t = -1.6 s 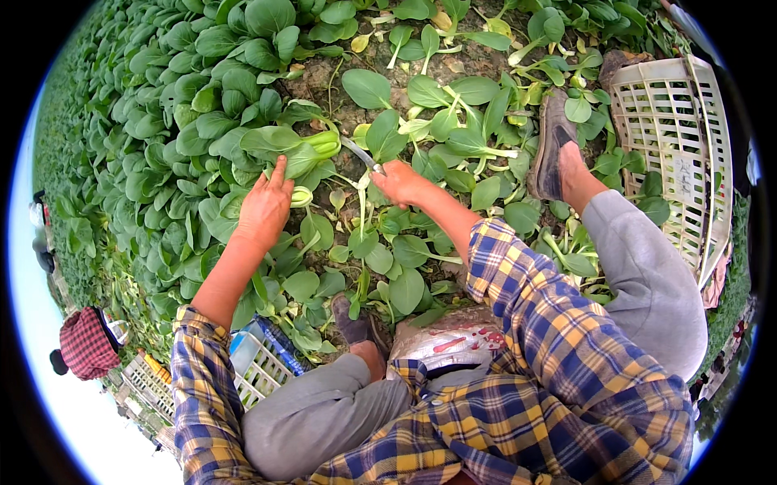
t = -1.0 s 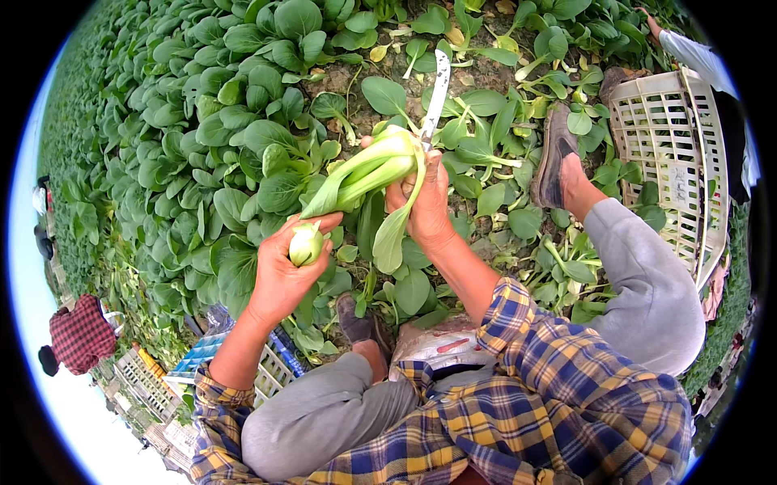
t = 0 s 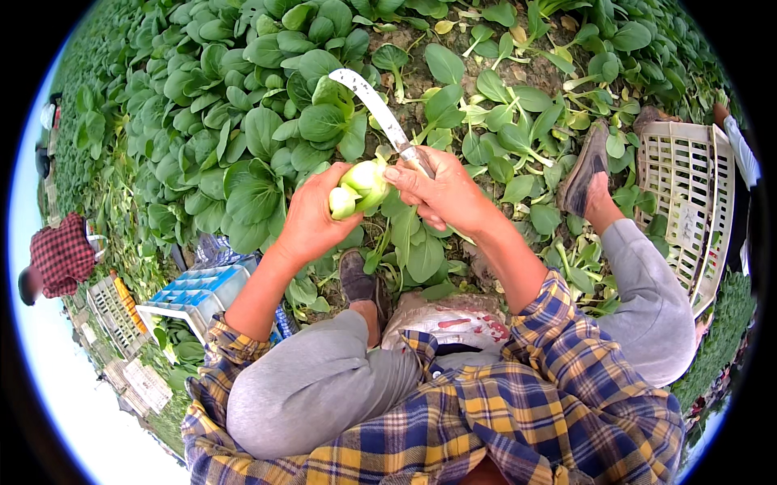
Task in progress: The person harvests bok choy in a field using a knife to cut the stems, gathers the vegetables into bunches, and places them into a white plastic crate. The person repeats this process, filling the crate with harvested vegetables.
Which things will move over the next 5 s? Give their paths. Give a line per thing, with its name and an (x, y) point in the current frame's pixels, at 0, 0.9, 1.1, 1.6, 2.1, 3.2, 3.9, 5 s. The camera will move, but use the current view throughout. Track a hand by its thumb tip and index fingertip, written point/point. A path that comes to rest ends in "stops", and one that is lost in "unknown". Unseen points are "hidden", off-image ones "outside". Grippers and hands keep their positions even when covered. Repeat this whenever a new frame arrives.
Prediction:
curved harvesting knife: (385, 120) (424, 122) (404, 143) (374, 137) (368, 133) (427, 113) (382, 125) (368, 166)
bunch of bok choy: (352, 196) (404, 264) (400, 184) (322, 178) (323, 182) (365, 235) (357, 196) (318, 173)
large bok choy head: (367, 184) (426, 271) (404, 182) (326, 172) (326, 175) (371, 225) hidden hidden
slender bok choy head: hidden (329, 138) (329, 138) (329, 138) (327, 137) (365, 156) (375, 177) (326, 148)
left hand: (361, 210)/(357, 176) (402, 298)/(423, 250) (374, 196)/(387, 166) (299, 190)/(307, 159) (301, 195)/(308, 164) (348, 236)/(354, 203) (372, 221)/(374, 195) (295, 187)/(305, 155)
right hand: (390, 172)/(403, 184) (425, 160)/(439, 160) (410, 167)/(423, 164) (384, 157)/(395, 160) (382, 152)/(391, 154) (415, 138)/(396, 144) (388, 169)/(388, 173) (376, 180)/(385, 182)

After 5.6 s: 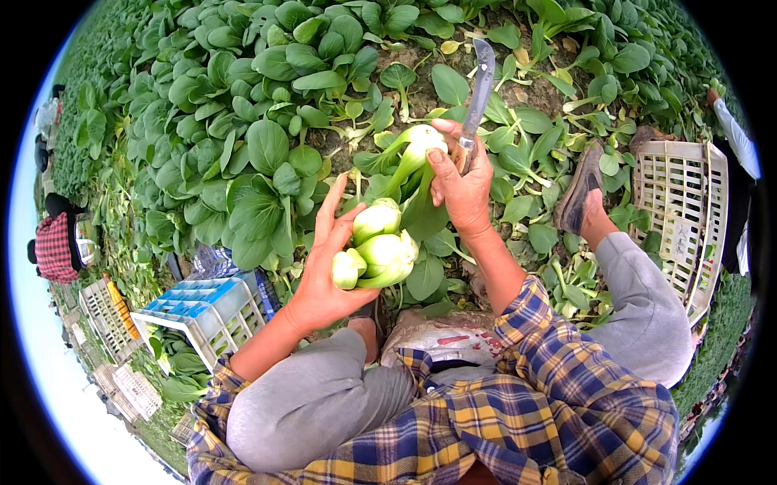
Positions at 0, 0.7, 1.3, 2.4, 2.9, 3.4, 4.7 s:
curved harvesting knife: (476, 107) (280, 98) (371, 148) (468, 238) (700, 354) (633, 251) (530, 225)
bunch of bok choy: (374, 249) (264, 243) (185, 354) hidden hidden hidden hidden
left hand: (386, 279)/(376, 218) (306, 280)/(285, 210) (187, 363)/(161, 338) (218, 332)/(196, 300) (207, 309)/(196, 285) (323, 344)/(324, 284) (461, 353)/(464, 348)
right hand: (435, 147)/(442, 125) (292, 150)/(300, 149) (367, 195)/(364, 184) (446, 320)/(439, 288) (650, 387)/(645, 356) (605, 273)/(605, 270) (524, 239)/(528, 243)

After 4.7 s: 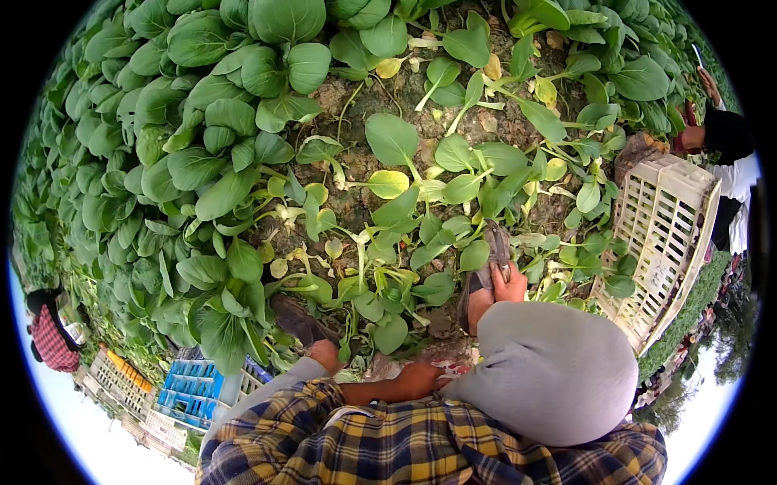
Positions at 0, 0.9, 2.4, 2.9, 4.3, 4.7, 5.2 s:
curved harvesting knife: (498, 249) (499, 67) (286, 183) (278, 212) (254, 232) (295, 229) (263, 264)
small bok choy head: hidden hidden (221, 223) (203, 237) (259, 324) (278, 269) (247, 311)
left hand: (439, 385)/(442, 376) (242, 347)/(257, 345) (282, 236)/(280, 234) (231, 251)/(216, 238) (310, 327)/(272, 259) (287, 274)/(273, 260) (248, 324)/(234, 303)
right hand: (492, 267)/(496, 267) (542, 96)/(557, 92) (301, 204)/(320, 192) (288, 229)/(302, 218) (275, 297)/(276, 280) (322, 254)/(337, 241) (284, 274)/(298, 260)

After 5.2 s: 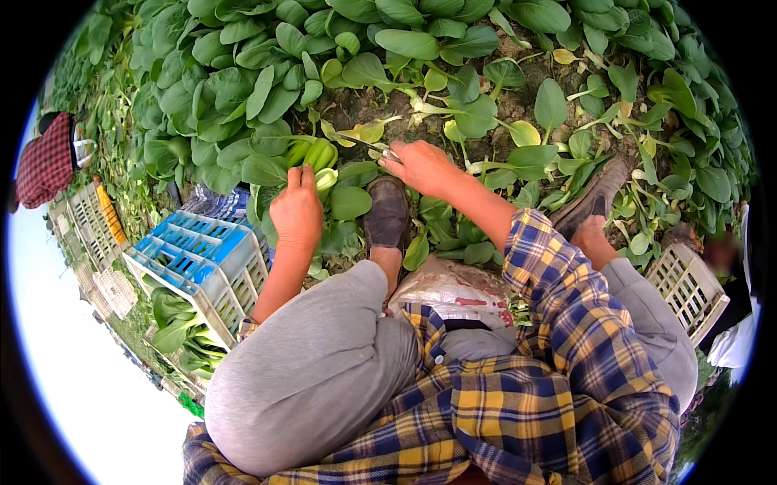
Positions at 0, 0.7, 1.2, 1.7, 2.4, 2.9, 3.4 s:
curved harvesting knife: (364, 144) (345, 131) (344, 133) (351, 137) (341, 133) (347, 139) (353, 142)
small bok choy head: (323, 179) (332, 191) (335, 193) (335, 201) (339, 202) (335, 206) (336, 209)
left hand: (307, 195)/(306, 168) (318, 205)/(318, 177) (325, 206)/(320, 181) (323, 213)/(321, 187) (328, 215)/(325, 188) (323, 219)/(323, 192) (326, 222)/(326, 194)
right hand: (384, 164)/(399, 160) (369, 139)/(384, 129) (363, 138)/(377, 125) (375, 146)/(390, 139) (365, 135)/(377, 123) (372, 145)/(386, 137) (381, 149)/(397, 141)

